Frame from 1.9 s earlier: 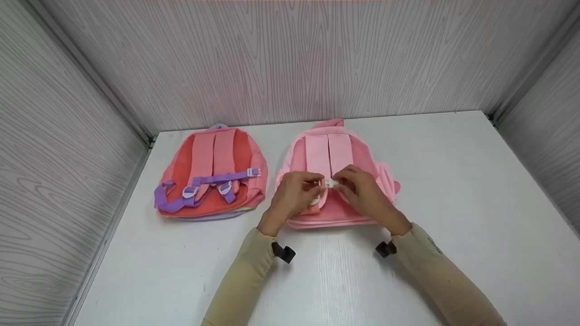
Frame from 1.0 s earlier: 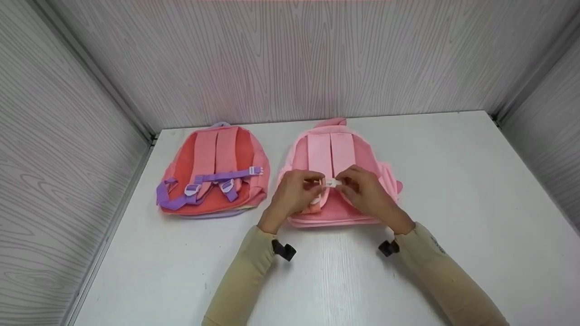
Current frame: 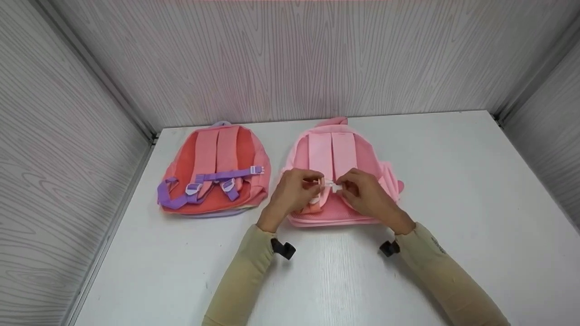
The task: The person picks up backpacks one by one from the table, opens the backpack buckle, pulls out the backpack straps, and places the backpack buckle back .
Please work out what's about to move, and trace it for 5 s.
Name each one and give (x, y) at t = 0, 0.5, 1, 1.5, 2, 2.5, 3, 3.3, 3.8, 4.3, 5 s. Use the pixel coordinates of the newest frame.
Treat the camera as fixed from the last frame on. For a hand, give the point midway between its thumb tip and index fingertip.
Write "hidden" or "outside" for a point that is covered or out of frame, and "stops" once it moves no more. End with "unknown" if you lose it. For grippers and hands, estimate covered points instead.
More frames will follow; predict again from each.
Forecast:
right hand: (332, 186) (332, 190) (331, 189) (327, 181) (321, 180) (322, 179) stops

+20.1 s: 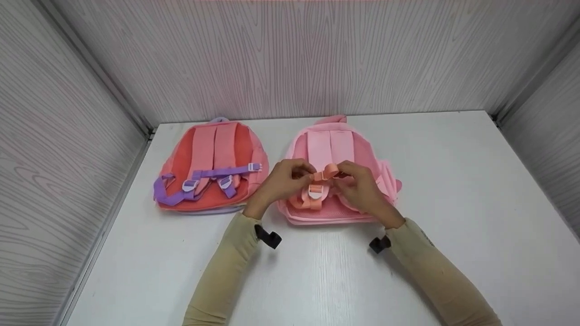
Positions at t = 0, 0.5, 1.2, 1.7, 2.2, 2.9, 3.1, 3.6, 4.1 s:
left hand: (310, 172) (314, 171) (316, 171) (316, 171) (321, 176) stops
right hand: (324, 174) (324, 174) (324, 176) (323, 177) (321, 178) (326, 168) (324, 166) (315, 165) (318, 165)

